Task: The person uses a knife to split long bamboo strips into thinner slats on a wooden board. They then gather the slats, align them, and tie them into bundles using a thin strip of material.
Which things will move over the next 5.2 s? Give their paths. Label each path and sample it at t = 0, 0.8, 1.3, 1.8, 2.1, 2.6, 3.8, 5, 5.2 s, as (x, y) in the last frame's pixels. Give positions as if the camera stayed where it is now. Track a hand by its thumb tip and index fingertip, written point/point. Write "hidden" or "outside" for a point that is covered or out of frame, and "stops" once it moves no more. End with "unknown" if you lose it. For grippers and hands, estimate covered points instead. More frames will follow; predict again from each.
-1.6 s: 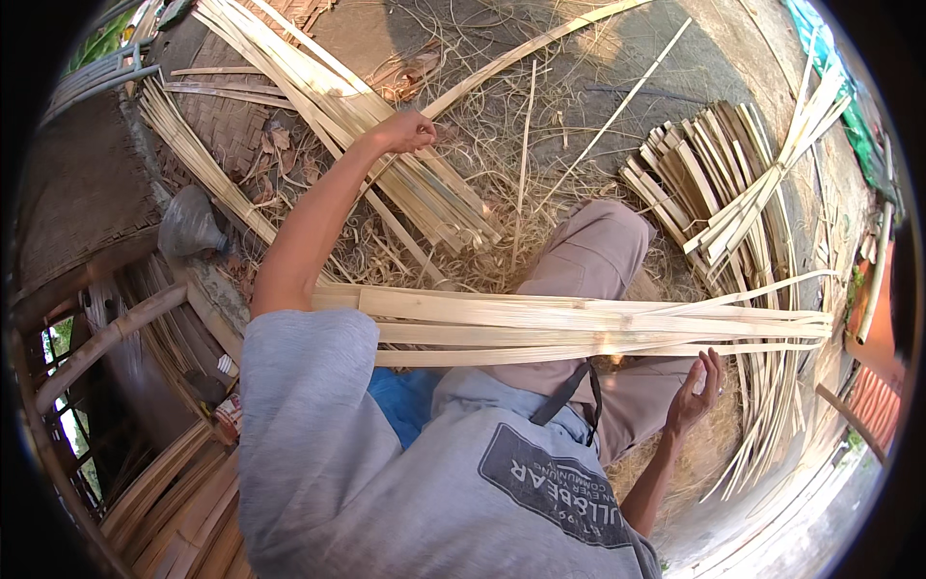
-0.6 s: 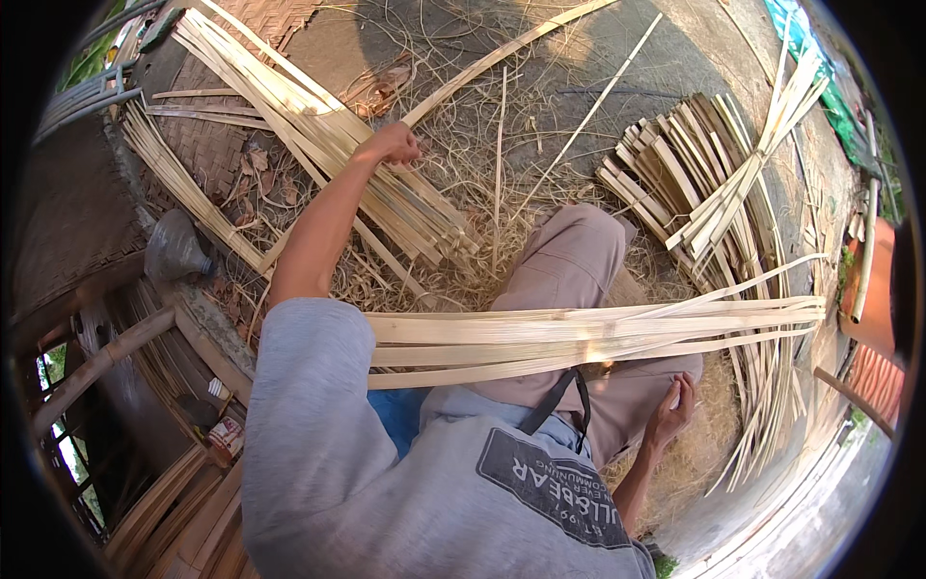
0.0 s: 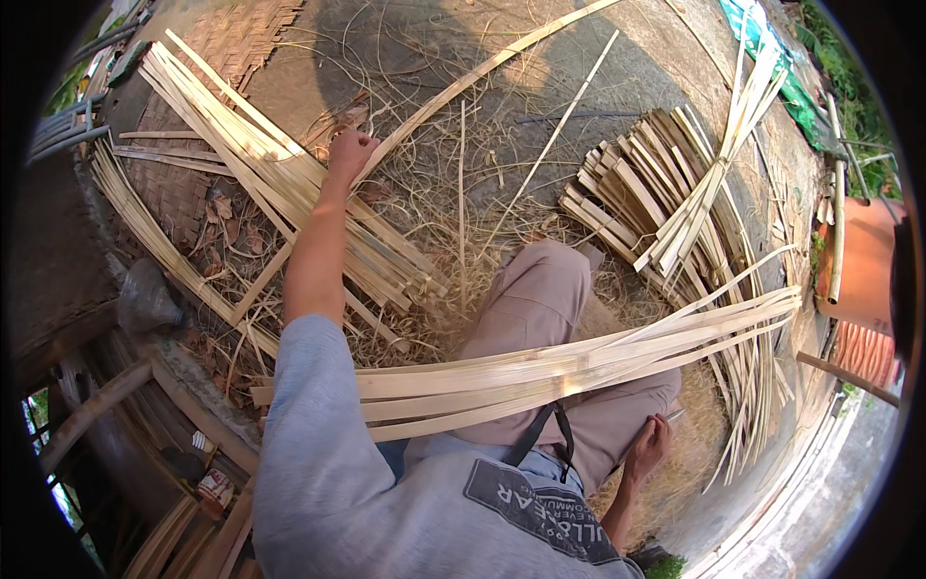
bundle of pale bamboo slats: (535, 378) (535, 378) (535, 378) (535, 378) (622, 373) (615, 378) (621, 343) (619, 331) (618, 328)
thin bamboo tying strip: (356, 127) (648, 312) (571, 365) (560, 368) (584, 385) (589, 333) (581, 320) (587, 308) (599, 299)
left hand: (374, 142)/(369, 146) (637, 324)/(641, 334) (599, 280)/(595, 289) (585, 286)/(570, 287) (605, 324)/(597, 316) (567, 339)/(590, 314) (568, 343)/(557, 303) (585, 308)/(579, 286) (590, 314)/(582, 284)
right hand: (652, 425)/(651, 420) (623, 365)/(596, 347) (573, 364)/(566, 368) (564, 357)/(549, 367) (574, 409)/(581, 402) (582, 369)/(579, 351) (597, 313)/(592, 313) (587, 333)/(589, 337) (622, 292)/(619, 295)

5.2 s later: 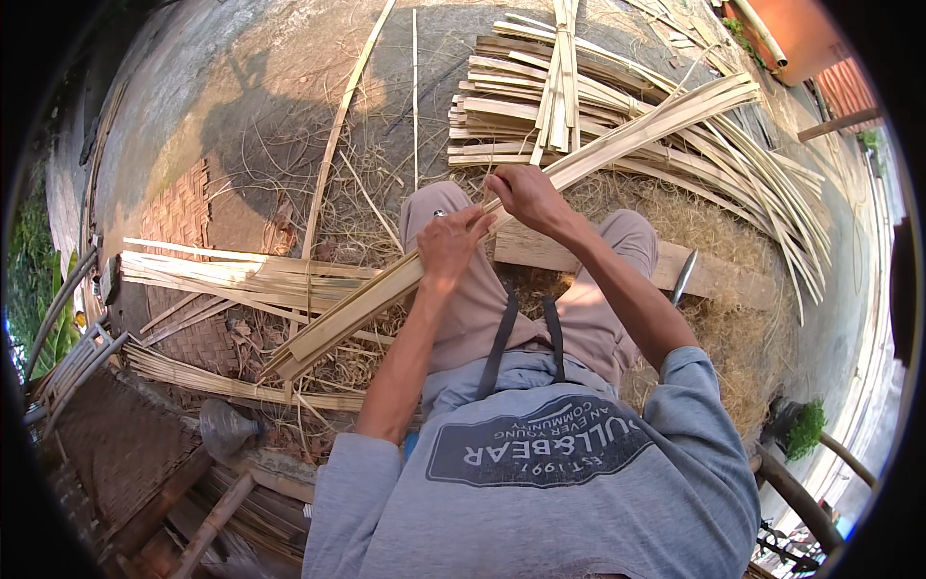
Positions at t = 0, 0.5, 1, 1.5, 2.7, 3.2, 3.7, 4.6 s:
bundle of pale bamboo slats: (495, 214) (492, 221) (495, 222) (500, 222) (495, 228) (503, 226) (506, 223) (556, 212)
thin bamboo tying strip: (489, 207) (489, 216) (489, 225) (497, 227) (499, 226) (500, 227) (500, 228) (462, 264)
left hand: (493, 223)/(476, 207) (488, 251)/(470, 213) (488, 248)/(466, 202) (471, 238)/(468, 221) (475, 240)/(474, 224) (478, 239)/(476, 219) (487, 258)/(490, 220) (445, 302)/(446, 258)
right hand: (492, 188)/(500, 192) (473, 219)/(488, 218) (504, 211)/(514, 213) (510, 237)/(509, 242) (513, 218)/(515, 217) (501, 228)/(505, 235) (511, 228)/(514, 221) (621, 164)/(606, 183)

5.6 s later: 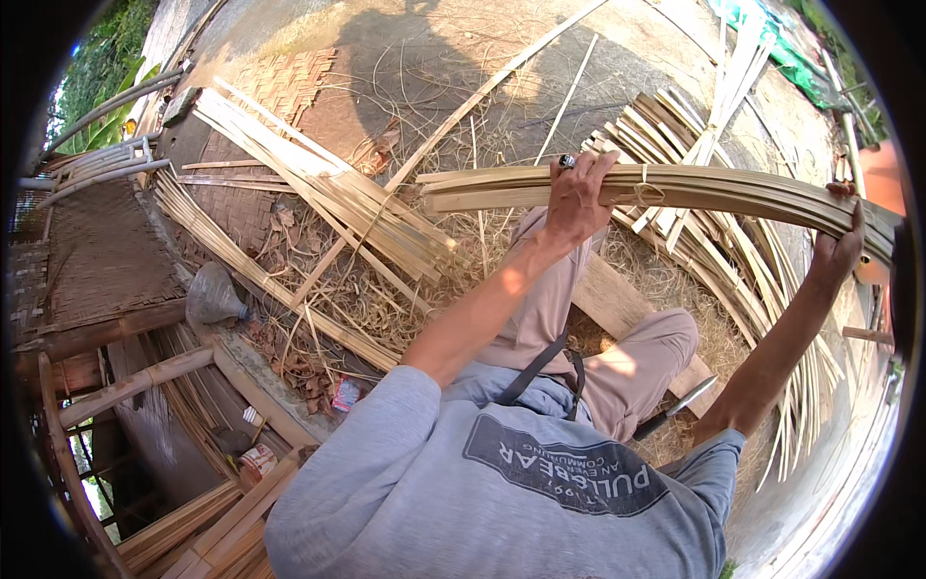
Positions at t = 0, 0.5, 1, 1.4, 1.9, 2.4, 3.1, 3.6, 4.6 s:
bundle of pale bamboo slats: (666, 185) (685, 166) (700, 191) (656, 244) (637, 195) (702, 147) (721, 195) (706, 177) (714, 159)
thin bamboo tying strip: (645, 188) (639, 177) (662, 189) (614, 246) (573, 232) (669, 195) (746, 167) (720, 156) hidden
left hand: (619, 197)/(624, 158) (627, 192)/(617, 146) (597, 227)/(594, 173) (450, 297)/(448, 212) (440, 334)/(434, 275) (689, 200)/(667, 142) (695, 232)/(692, 255) (690, 244)/(675, 228) (443, 293)/(445, 280)

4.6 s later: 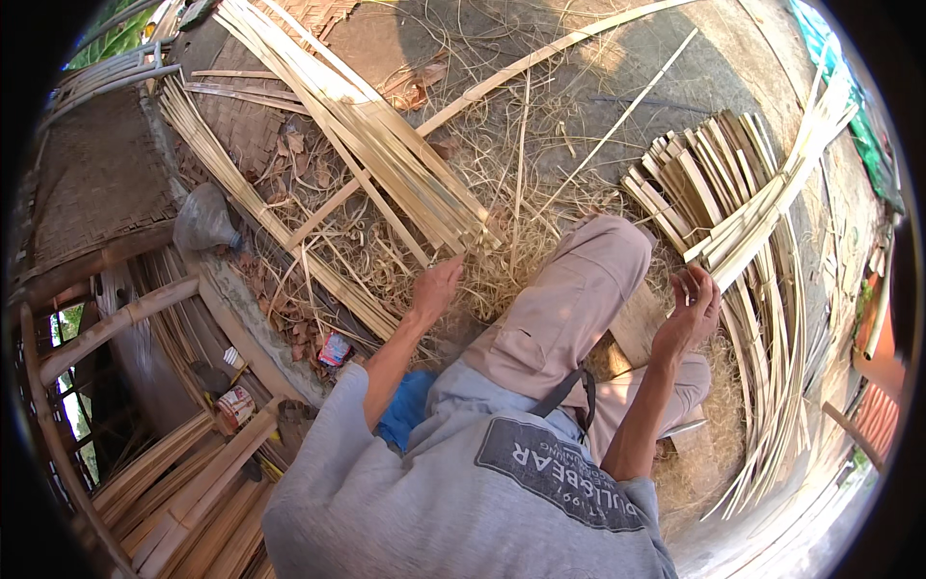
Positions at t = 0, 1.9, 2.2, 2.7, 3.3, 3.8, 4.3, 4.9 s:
bundle of loose bamboo slats: (373, 142) (371, 100) (449, 106) (607, 249) (629, 268) (591, 251) (710, 418) (622, 312)
left hand: (458, 268)/(463, 253) (411, 104)/(433, 103) (541, 110)/(556, 112) (727, 341)/(734, 326) (575, 180)/(569, 162) (347, 162)/(307, 174) (447, 140)/(502, 112) (415, 152)/(427, 153)
right hand: (703, 280)/(692, 268) (499, 257)/(503, 251) (576, 265)/(592, 253) (659, 290)/(659, 259) (718, 351)/(710, 317) (747, 447)/(753, 421) (731, 467)/(735, 451) (719, 485)/(712, 474)

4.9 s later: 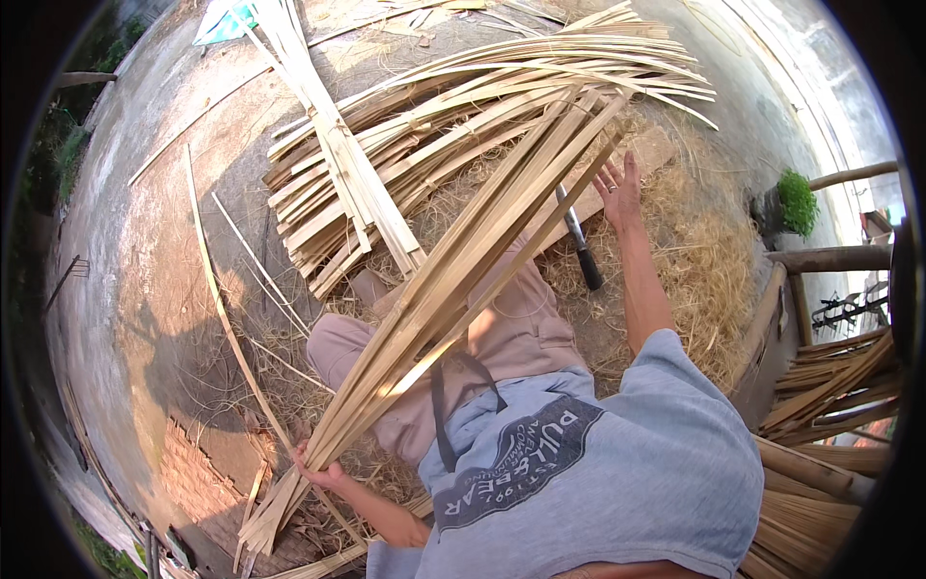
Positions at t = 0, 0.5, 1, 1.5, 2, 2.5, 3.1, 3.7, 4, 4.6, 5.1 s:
bundle of loose bamboo slats: (427, 304) (429, 298) (429, 292) (438, 297) (431, 297) (432, 301) (368, 287) (392, 291) (399, 286) (354, 287) (368, 322)
left hand: (293, 458)/(296, 448) (295, 455)/(295, 443) (296, 456)/(299, 445) (300, 456)/(299, 444) (301, 455)/(296, 442) (288, 455)/(289, 445) (343, 258)/(361, 238) (315, 420)/(307, 405) (407, 452)/(350, 418) (385, 303)/(336, 277) (304, 409)/(295, 403)
right hand: (627, 154)/(624, 157) (620, 135)/(640, 115) (624, 82)/(645, 71) (653, 51)/(658, 51) (601, 97)/(610, 96) (670, 125)/(672, 127) (328, 362)/(322, 336) (417, 190)/(408, 207) (401, 169)/(399, 181) (392, 180)/(398, 176) (379, 278)/(382, 288)

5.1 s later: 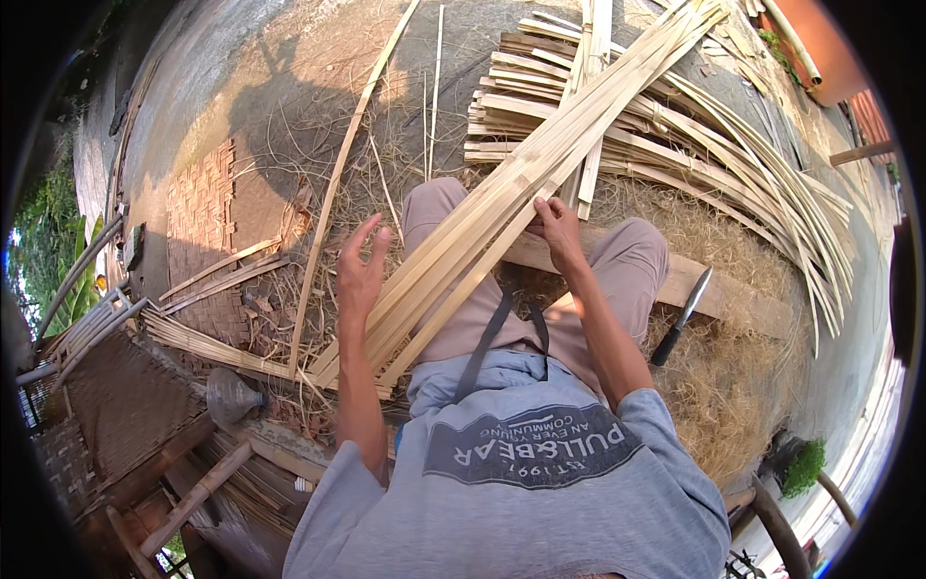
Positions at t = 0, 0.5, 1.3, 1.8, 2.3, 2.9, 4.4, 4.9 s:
bundle of loose bamboo slats: (495, 217) (466, 243) (474, 226) (473, 224) (484, 224) (497, 216) (493, 210) (522, 191)
thin bamboo tying strip: hidden hidden hidden hidden hidden hidden (298, 301) (365, 268)
left hand: (386, 232)/(377, 220) (288, 364)/(315, 343) (319, 316)/(347, 299) (303, 339)/(339, 314) (337, 323)/(368, 299) (352, 344)/(374, 328) (260, 288)/(264, 280) (377, 211)/(388, 216)
right hand: (540, 195)/(531, 204) (487, 221)/(497, 219) (440, 264)/(448, 243) (415, 261)/(416, 247) (420, 273)/(430, 267) (435, 311)/(445, 308) (538, 186)/(530, 196) (505, 202)/(494, 210)

